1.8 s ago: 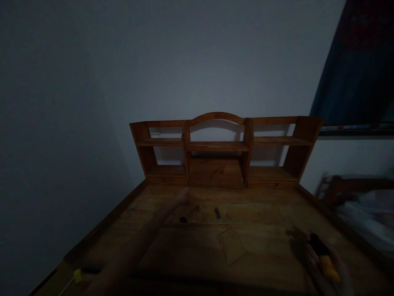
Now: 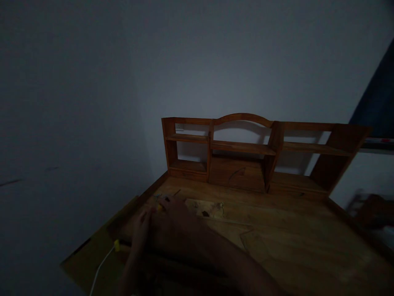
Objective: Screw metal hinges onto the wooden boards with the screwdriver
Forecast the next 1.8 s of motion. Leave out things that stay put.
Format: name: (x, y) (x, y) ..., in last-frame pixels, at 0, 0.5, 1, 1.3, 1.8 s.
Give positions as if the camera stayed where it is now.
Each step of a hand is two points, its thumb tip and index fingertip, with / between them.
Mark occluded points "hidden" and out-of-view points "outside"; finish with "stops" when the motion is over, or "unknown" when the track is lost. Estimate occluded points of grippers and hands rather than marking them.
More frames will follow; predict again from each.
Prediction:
brown sandpaper piece: (255, 245) (255, 245) (255, 245) (247, 238) (201, 211)
left hand: (152, 211)/(155, 212) (143, 211)/(143, 208) (164, 214)/(162, 209) (159, 217)/(158, 210) (159, 218)/(158, 210)
right hand: (165, 209)/(157, 204) (151, 220)/(144, 214) unknown

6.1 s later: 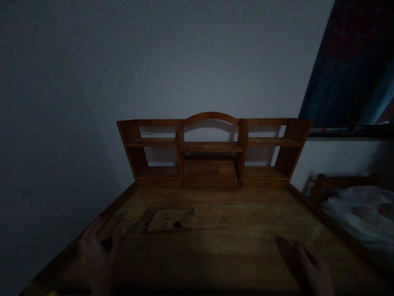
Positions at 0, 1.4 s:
long wooden board: (197, 219) (155, 217)
left hand: (120, 230)/(104, 217) (162, 228)/(169, 208)

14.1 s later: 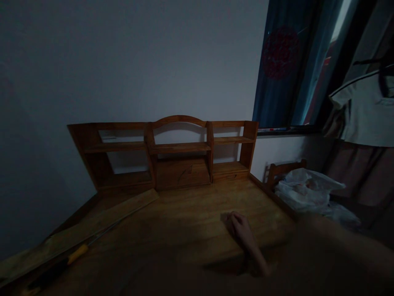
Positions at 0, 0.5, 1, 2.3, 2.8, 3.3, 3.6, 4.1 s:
long wooden board: (95, 224) (95, 224) (95, 224) hidden (86, 228) (184, 206) stops

